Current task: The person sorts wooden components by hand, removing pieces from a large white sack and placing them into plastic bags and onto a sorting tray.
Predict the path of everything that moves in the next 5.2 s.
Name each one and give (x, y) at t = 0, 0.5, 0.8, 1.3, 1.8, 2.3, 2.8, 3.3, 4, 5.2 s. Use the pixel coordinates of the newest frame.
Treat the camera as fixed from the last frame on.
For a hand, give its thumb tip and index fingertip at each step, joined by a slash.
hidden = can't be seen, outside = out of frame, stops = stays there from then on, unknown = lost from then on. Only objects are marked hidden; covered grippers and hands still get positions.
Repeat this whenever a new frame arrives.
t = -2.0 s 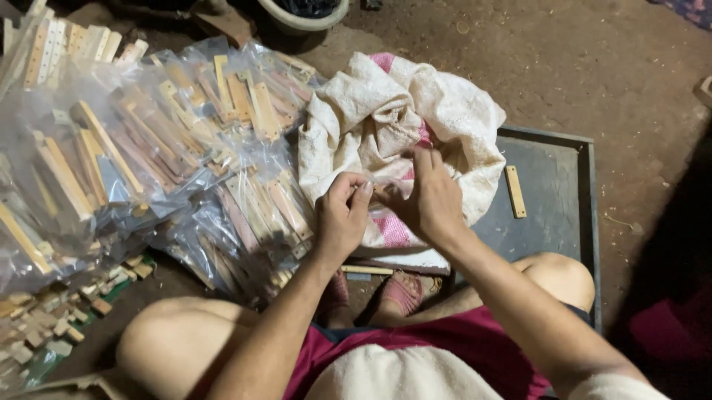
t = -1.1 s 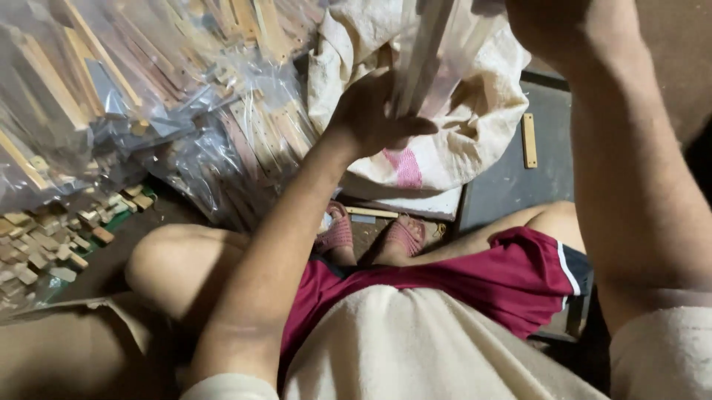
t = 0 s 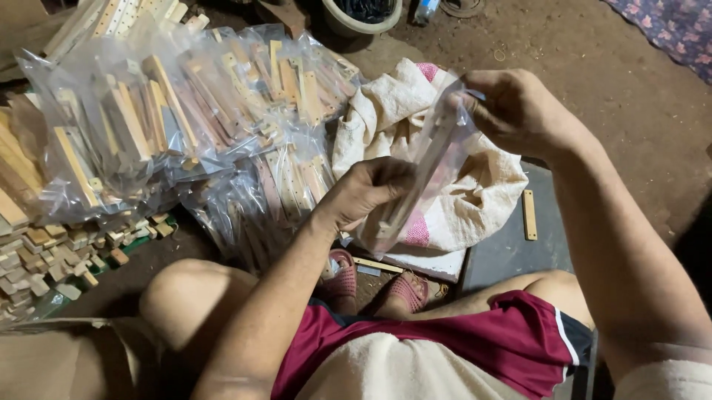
white woven sack with pink stripe: (432, 158) (432, 158) (432, 158) (432, 158) (432, 158) (431, 145) (438, 127) (442, 105) (438, 121) (433, 117)
clear plastic bag of wooden parts: (428, 167) (386, 157) (257, 104) (68, 112) (64, 142) (105, 143) (105, 143) (105, 143) (105, 143) hidden
left hand: (404, 188)/(414, 174) (398, 187)/(389, 172) (294, 129)/(271, 123) (103, 132)/(44, 114) (136, 124)/(109, 108) (391, 174)/(385, 185) (397, 95)/(383, 111) (400, 97)/(378, 115) (371, 160)/(363, 175) (398, 145)/(388, 118)
right hand: (456, 104)/(455, 114) (409, 80)/(400, 53) (294, 181)/(292, 145) (129, 199)/(135, 149) (317, 182)/(318, 192) (388, 216)/(392, 213) (393, 203)/(402, 188) (390, 189)/(391, 199) (400, 211)/(401, 235) (443, 84)/(457, 70)

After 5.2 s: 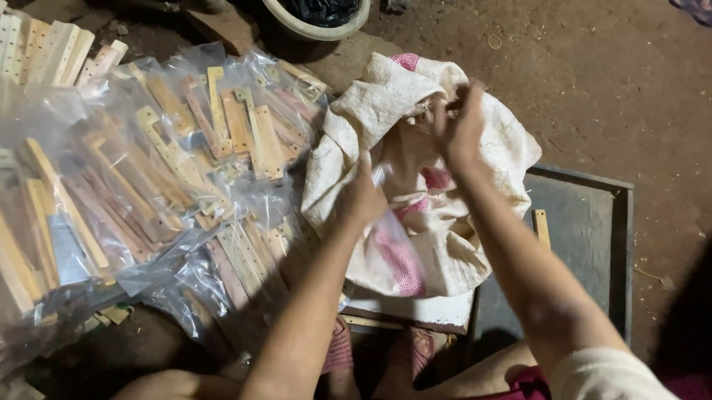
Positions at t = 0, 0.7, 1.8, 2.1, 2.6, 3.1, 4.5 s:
white woven sack with pink stripe: (421, 172) (415, 169) (431, 170) (443, 170) (429, 176) (443, 185) (419, 163)
clear plastic bag: (389, 231) (339, 173) (389, 268) (414, 269) (419, 301) (417, 262) (392, 237)
left hand: (380, 194)/(364, 157) (295, 127)/(291, 124) (391, 234)/(384, 239) (420, 233)/(444, 209) (439, 276)/(447, 271) (429, 237)/(419, 199) (394, 198)/(386, 199)
right hand: (431, 111)/(448, 93) (380, 164)/(377, 139) (584, 106)/(586, 101) (600, 128)/(615, 120) (470, 142)/(466, 144) (536, 142)/(539, 134) (420, 175)/(438, 179)

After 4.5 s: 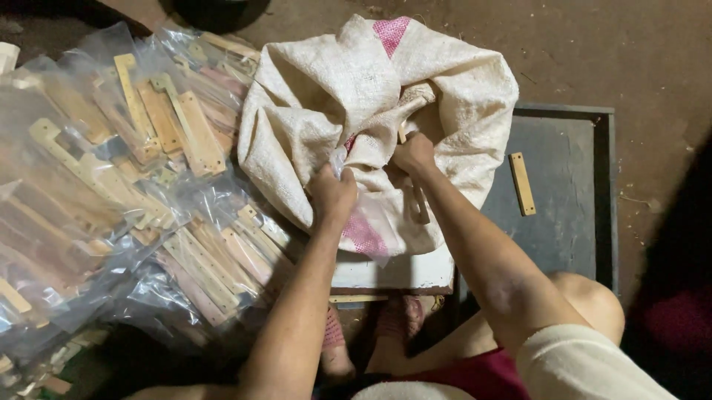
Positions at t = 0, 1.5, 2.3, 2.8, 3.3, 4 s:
white woven sack with pink stripe: (378, 131) (400, 165) stops
clear plastic bag: (358, 217) (348, 274) (345, 273) (345, 268) (379, 259) (411, 228)
flat wooden slat with corner holes: (522, 184) (522, 184) (522, 184) (526, 189) (570, 169) (536, 197)
long hooked wooden strip: (416, 194) (454, 271) (423, 271) (415, 257) stops
tan wooden strip with holes: hidden (397, 181) (428, 222) stops
left hand: (353, 175)/(347, 177) (363, 234)/(358, 230) (292, 247)/(299, 219) (324, 239)/(320, 234) (357, 226)/(361, 235) (365, 244)/(375, 248)
right hand: (385, 144)/(406, 144) (404, 219)/(416, 221) (384, 206)/(392, 208) (528, 197)/(546, 194) (566, 185)/(545, 196) (460, 188)/(480, 198)

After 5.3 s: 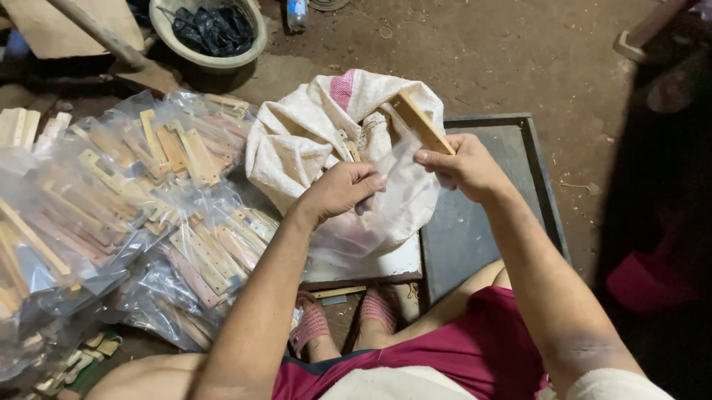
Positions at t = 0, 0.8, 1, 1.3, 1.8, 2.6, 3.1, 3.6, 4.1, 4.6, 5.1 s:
clear plastic bag: (384, 200) (358, 199) (370, 217) (361, 217) (345, 221) (345, 201) (331, 202) (323, 191) (320, 202) (327, 216) (323, 226)
flat wooden slat with corner holes: (425, 126) (408, 168) (408, 165) (401, 160) (367, 180) hidden hidden hidden hidden hidden hidden
left hand: (382, 182)/(381, 192) (321, 193)/(310, 195) (357, 197)/(327, 188) (344, 213)/(341, 205) (329, 200)/(332, 194) (340, 184)/(345, 186) (314, 202)/(311, 187) (320, 198)/(314, 191) (301, 209)/(304, 194) (314, 214)/(315, 213) (307, 207)/(314, 206)
right hand: (418, 153)/(432, 166) (384, 191)/(390, 200) (375, 201)/(390, 209) (367, 192)/(385, 208) (362, 200)/(383, 202) (342, 210)/(366, 183) (340, 179)/(338, 168) (351, 175)/(348, 170) (337, 173)/(330, 171) (339, 198)/(327, 184) (333, 204)/(319, 193)

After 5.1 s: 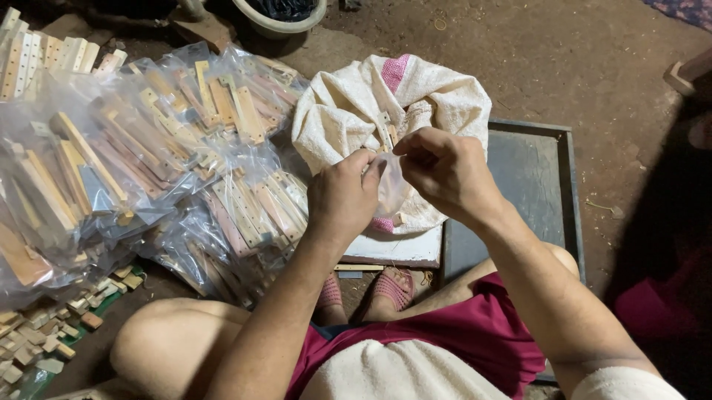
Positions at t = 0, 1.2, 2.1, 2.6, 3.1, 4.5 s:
clear plastic bag: (389, 187) (379, 168) (389, 179) (384, 176) (403, 177) (395, 163)
long hooked wooden strip: hidden (390, 184) (476, 161) (469, 152) (422, 163) hidden
tan wooden strip with holes: (394, 136) (394, 136) (394, 136) (394, 136) hidden (403, 154)
left hand: (377, 167)/(380, 169) (366, 140)/(370, 136) (381, 140)/(381, 140) (376, 138)/(373, 143) (393, 141)/(394, 144) (378, 136)/(380, 138)
right hand: (407, 166)/(397, 153) (396, 210)/(407, 209) (540, 147)/(545, 137) (519, 128)/(523, 133) (436, 143)/(443, 138) (407, 189)/(414, 189)

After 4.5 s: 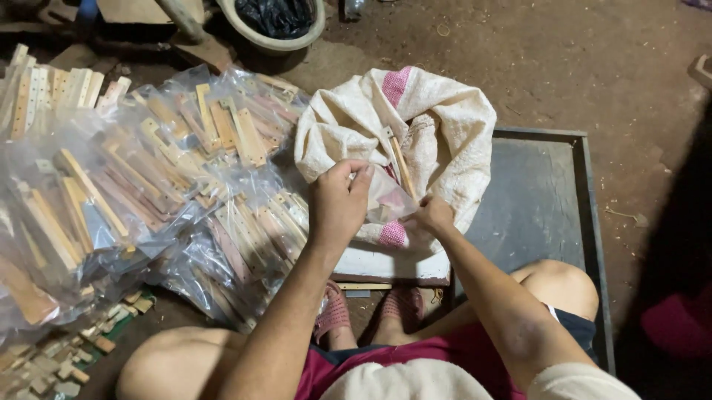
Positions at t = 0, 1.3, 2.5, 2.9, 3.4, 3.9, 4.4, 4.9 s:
clear plastic bag: (386, 198) (377, 205) (349, 174) (351, 210) (359, 204) (344, 182) (325, 188) (329, 222)
flat wooden slat with corner holes: hidden hidden (369, 210) (359, 234) (360, 229) (366, 195) (350, 218) (333, 243)
long hooked wooden strip: hidden hidden (348, 187) (347, 223) (348, 213) (349, 203) (334, 211) (318, 248)
left hand: (367, 170)/(369, 171) (370, 187)/(377, 184) (380, 183)/(363, 199) (325, 145)/(332, 145) (328, 150)/(333, 150) (338, 167)/(342, 166) (317, 165)/(308, 153) (314, 168)/(331, 165)
right hand: (409, 208)/(417, 206) (380, 210)/(386, 205) (365, 251)/(371, 237) (362, 285)/(360, 253) (350, 250)/(355, 229) (375, 247)/(368, 241) (393, 232)/(378, 247) (369, 244)/(370, 213)

